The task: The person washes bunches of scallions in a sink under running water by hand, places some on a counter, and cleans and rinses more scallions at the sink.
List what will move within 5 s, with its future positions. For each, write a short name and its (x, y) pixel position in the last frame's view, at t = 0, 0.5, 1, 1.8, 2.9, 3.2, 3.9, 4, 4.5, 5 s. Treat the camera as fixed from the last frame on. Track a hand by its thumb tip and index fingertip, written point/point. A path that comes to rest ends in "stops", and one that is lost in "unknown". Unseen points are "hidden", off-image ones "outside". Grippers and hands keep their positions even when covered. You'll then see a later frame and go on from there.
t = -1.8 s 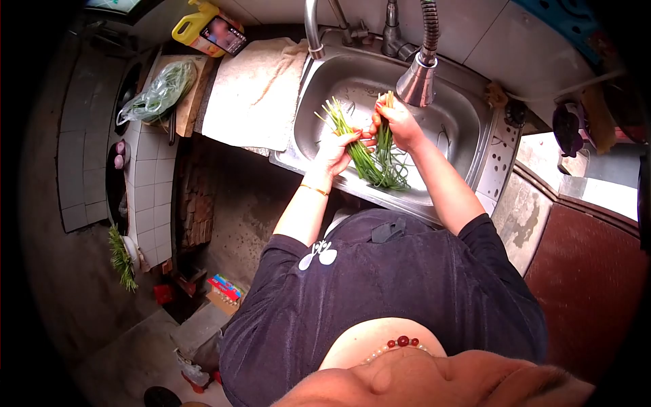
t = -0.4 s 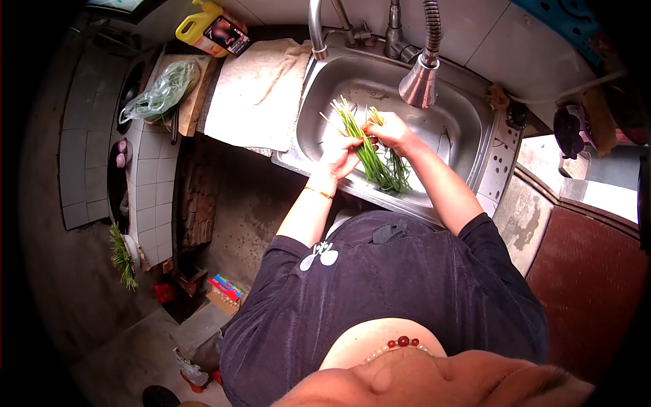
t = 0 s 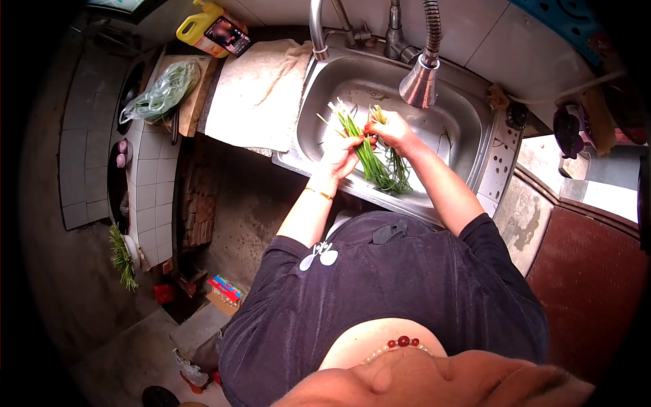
left hand: (361, 136)/(365, 126) (366, 139)/(366, 127) (360, 136)/(361, 124) (363, 133)/(362, 124) (362, 141)/(361, 131) (359, 137)/(359, 127) (338, 130)/(346, 127) (339, 130)/(347, 126) (339, 129)/(348, 123) (345, 130)/(349, 122)
right hand: (368, 127)/(368, 129) (366, 118)/(362, 119) (376, 105)/(372, 116) (362, 125)/(366, 129) (354, 122)/(357, 124) (357, 117)/(356, 121) (355, 139)/(350, 130) (355, 143)/(347, 131) (354, 138)/(350, 131) (360, 138)/(361, 135)

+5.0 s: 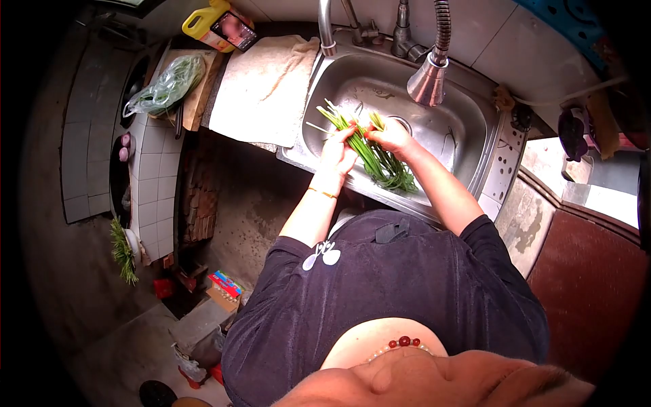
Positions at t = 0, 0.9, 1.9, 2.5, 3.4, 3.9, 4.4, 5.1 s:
left hand: (351, 127)/(355, 119) (358, 128)/(360, 120) (353, 125)/(357, 117) (355, 128)/(357, 122) (369, 138)/(367, 123) (360, 135)/(358, 129) (366, 139)/(364, 131) (348, 139)/(344, 130)
right hand: (367, 135)/(367, 132) (361, 119)/(361, 121) (358, 126)/(352, 123) (366, 120)/(366, 122) (364, 121)/(363, 123) (381, 107)/(380, 108) (366, 106)/(363, 104) (378, 100)/(371, 104)

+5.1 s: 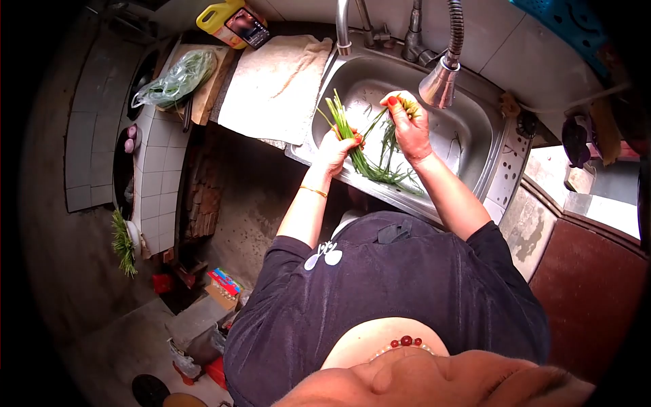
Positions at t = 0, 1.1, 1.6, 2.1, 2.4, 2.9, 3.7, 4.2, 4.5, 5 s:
bunch of green scallions: (370, 156) (367, 152) (376, 160) (382, 169) (381, 159) (380, 155) (385, 153) stops
left hand: (357, 138)/(354, 129) (353, 129)/(349, 120) (326, 126)/(324, 119) (349, 129)/(358, 126) (371, 136)/(373, 129) (364, 129)/(370, 130) (359, 133)/(371, 139) (367, 136)/(376, 143) (365, 132)/(378, 135) (359, 126)/(368, 124)
right hand: (390, 100)/(383, 104) (361, 132)/(358, 123) (400, 115)/(396, 119) (403, 121)/(404, 123) (371, 126)/(373, 125) (369, 121)/(369, 121) (378, 113)/(372, 117) (368, 116)/(365, 114) (371, 108)/(368, 108) (379, 105)/(374, 107)

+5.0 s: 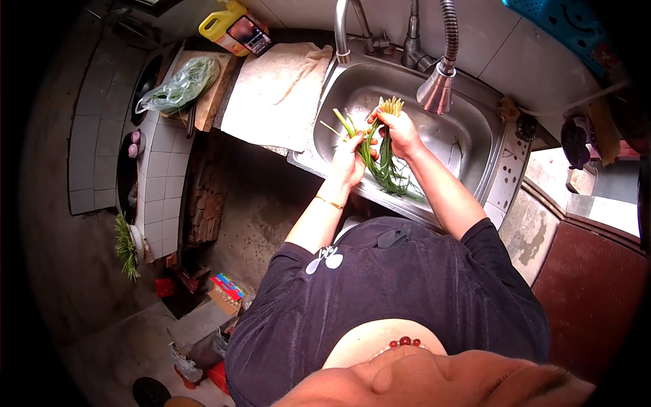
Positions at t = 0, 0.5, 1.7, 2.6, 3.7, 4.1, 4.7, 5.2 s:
bunch of green scallions: (384, 154) (394, 153) (387, 155) (458, 145) (406, 151) (396, 141) (400, 136) (409, 147)
left hand: (360, 133)/(368, 131) (357, 136)/(365, 141) (382, 142)/(384, 141) (379, 146)/(375, 133) (411, 130)/(424, 133) (419, 134)/(416, 129) (420, 123)/(421, 123) (428, 128)/(430, 128)
right hand: (378, 112)/(374, 114) (379, 117)/(380, 117) (364, 129)/(366, 122) (472, 117)/(465, 118) (406, 122)/(404, 118) (406, 111)/(405, 105) (449, 61)/(450, 51) (449, 64)/(446, 61)

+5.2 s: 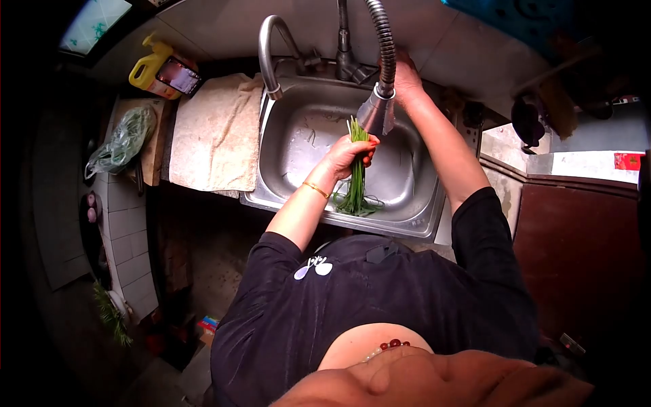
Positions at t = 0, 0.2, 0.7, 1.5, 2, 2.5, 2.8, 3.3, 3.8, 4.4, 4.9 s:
left hand: (374, 144)/(376, 142) (377, 144)/(378, 145) (385, 150)/(380, 144) (382, 142)/(380, 128) (378, 147)/(375, 142) (377, 140)/(379, 131) (364, 136)/(369, 131) (369, 131)/(376, 122) (371, 144)/(374, 147) (374, 139)/(378, 137) (369, 141)/(373, 131)
right hand: (386, 71)/(382, 68) (385, 73)/(383, 66) (359, 126)/(352, 129) (349, 118)/(345, 122) (364, 102)/(354, 107) (358, 114)/(353, 119) (350, 128)/(351, 124) (351, 127)/(352, 121) (358, 127)/(356, 131) (359, 120)/(355, 128) (353, 122)/(350, 128)

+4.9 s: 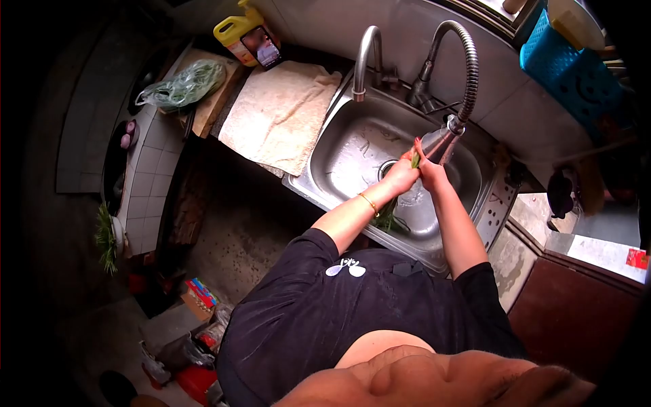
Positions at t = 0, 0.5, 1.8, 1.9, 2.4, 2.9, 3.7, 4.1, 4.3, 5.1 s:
bunch of green scallions: (397, 189) (399, 187) (398, 187) (397, 187) (399, 188) (398, 187) (396, 187) (394, 188) (397, 190) (403, 171)
left hand: (420, 168)/(426, 160) (420, 172)/(419, 173) (421, 166)/(423, 164) (419, 163)/(422, 159) (420, 168)/(423, 164) (418, 164)/(419, 163) (420, 165)/(423, 164) (418, 160)/(419, 159) (420, 164)/(420, 162) (407, 138)/(416, 143)

